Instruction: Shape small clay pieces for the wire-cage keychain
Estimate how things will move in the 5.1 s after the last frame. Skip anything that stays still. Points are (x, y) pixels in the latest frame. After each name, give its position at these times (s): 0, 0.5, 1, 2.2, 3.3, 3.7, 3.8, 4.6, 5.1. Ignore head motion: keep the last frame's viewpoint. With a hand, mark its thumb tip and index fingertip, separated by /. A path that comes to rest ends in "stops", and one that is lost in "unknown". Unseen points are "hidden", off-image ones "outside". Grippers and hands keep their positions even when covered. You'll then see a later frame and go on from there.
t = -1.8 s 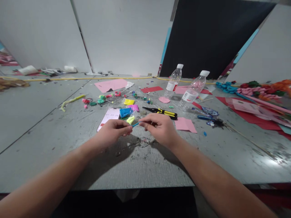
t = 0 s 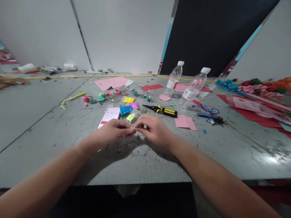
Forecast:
small blue clay piece: hidden hidden (130, 131) (133, 127) (135, 120) (134, 125) stops
small yellow-green clay piece: (133, 128) (133, 127) (148, 123) hidden hidden hidden hidden hidden hidden
left hand: (136, 131)/(133, 135) (136, 132)/(135, 133) (136, 126)/(133, 131) (134, 128)/(134, 129) (134, 123)/(131, 127) (137, 130)/(137, 126) (137, 128)/(135, 128) (136, 121)/(136, 125) (137, 126)/(135, 127)
right hand: (136, 127)/(136, 130) (135, 127)/(135, 129) (147, 121)/(148, 124) (132, 126)/(132, 132) (138, 117)/(138, 122) (132, 123)/(135, 125) (133, 122)/(135, 126) (133, 123)/(134, 125) (134, 122)/(131, 125)

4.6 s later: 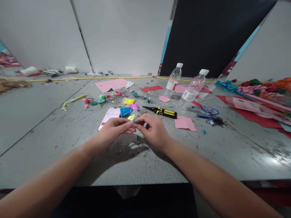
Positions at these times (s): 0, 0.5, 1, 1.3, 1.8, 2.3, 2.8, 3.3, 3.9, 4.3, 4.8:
small blue clay piece: (135, 122) (133, 124) (134, 126) (135, 127) (136, 125) (136, 126) (136, 123) (134, 125) (135, 126) (136, 127) (136, 130)
left hand: (137, 123)/(136, 126) (137, 128)/(135, 128) (137, 128)/(138, 124) (137, 125)/(136, 127) (137, 128)/(135, 128) (137, 130)/(137, 128) (135, 127)/(132, 124) (136, 126)/(134, 123) (135, 127)/(132, 127) (137, 129)/(136, 130) (137, 131)/(133, 130)
right hand: (133, 124)/(135, 127) (135, 124)/(132, 126) (133, 127)/(131, 129) (133, 127)/(132, 125) (137, 121)/(136, 124) (132, 128)/(133, 129) (132, 125)/(133, 122) (132, 128)/(131, 125) (135, 128)/(128, 126) (134, 129)/(133, 127) (132, 132)/(133, 134)

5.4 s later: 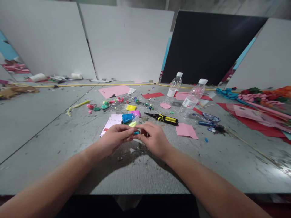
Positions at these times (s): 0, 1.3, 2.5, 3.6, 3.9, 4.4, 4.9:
small blue clay piece: (136, 133) (133, 138) (136, 134) (136, 134) (138, 130) stops
right hand: (133, 133)/(133, 130) (134, 137)/(132, 140) (135, 135)/(133, 134) (136, 135)/(137, 139) (140, 126)/(141, 128) (136, 131)/(139, 135) (134, 134)/(136, 133)

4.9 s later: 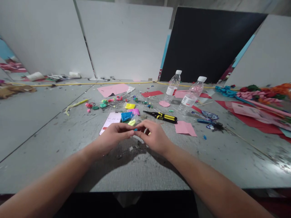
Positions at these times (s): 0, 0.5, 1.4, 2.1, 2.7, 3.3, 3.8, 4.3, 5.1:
left hand: (136, 134)/(136, 132) (137, 130)/(134, 133) (137, 130)/(135, 133) (137, 133)/(134, 137) (137, 134)/(135, 137) (136, 129)/(134, 137) (137, 132)/(133, 138) (137, 133)/(133, 139) (138, 135)/(133, 142)
right hand: (133, 132)/(135, 132) (139, 123)/(141, 126) (135, 129)/(135, 128) (137, 128)/(137, 133) (134, 133)/(136, 135) (132, 134)/(135, 135) (139, 126)/(139, 130) (134, 134)/(136, 136) (134, 138)/(139, 141)

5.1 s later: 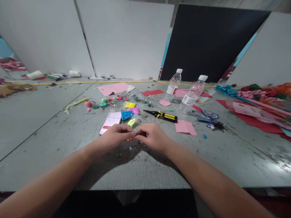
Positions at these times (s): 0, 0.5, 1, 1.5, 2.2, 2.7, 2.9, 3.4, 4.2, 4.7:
small blue clay piece: (136, 134) (134, 132) (134, 134) (136, 131) (135, 133) (136, 127) (134, 133) (136, 127) (135, 131) (134, 132)
left hand: (138, 134)/(133, 141) (137, 129)/(135, 136) (136, 133)/(136, 132) (137, 133)/(135, 134) (137, 130)/(135, 136) (135, 130)/(133, 134) (136, 130)/(135, 135) (134, 130)/(133, 133) (139, 133)/(131, 142) (138, 128)/(132, 140)
right hand: (134, 137)/(139, 140) (134, 130)/(139, 132) (133, 136)/(131, 137) (134, 133)/(136, 134) (134, 135)/(138, 134) (137, 128)/(141, 130) (134, 135)/(138, 134) (137, 128)/(140, 131) (136, 131)/(137, 135) (133, 135)/(132, 131)

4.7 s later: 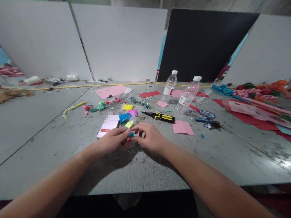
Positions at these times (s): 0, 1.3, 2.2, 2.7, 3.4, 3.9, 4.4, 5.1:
left hand: (136, 131)/(130, 143) (134, 131)/(128, 141) (134, 133)/(128, 141) (134, 137)/(130, 140) (133, 137)/(130, 141) (134, 134)/(131, 140) (135, 138)/(130, 143) (134, 137)/(128, 142)
right hand: (131, 138)/(130, 134) (134, 127)/(133, 129) (131, 134)/(133, 138) (134, 129)/(133, 133) (132, 134)/(132, 137) (132, 130)/(133, 128) (136, 128)/(137, 132) (136, 126)/(137, 131)

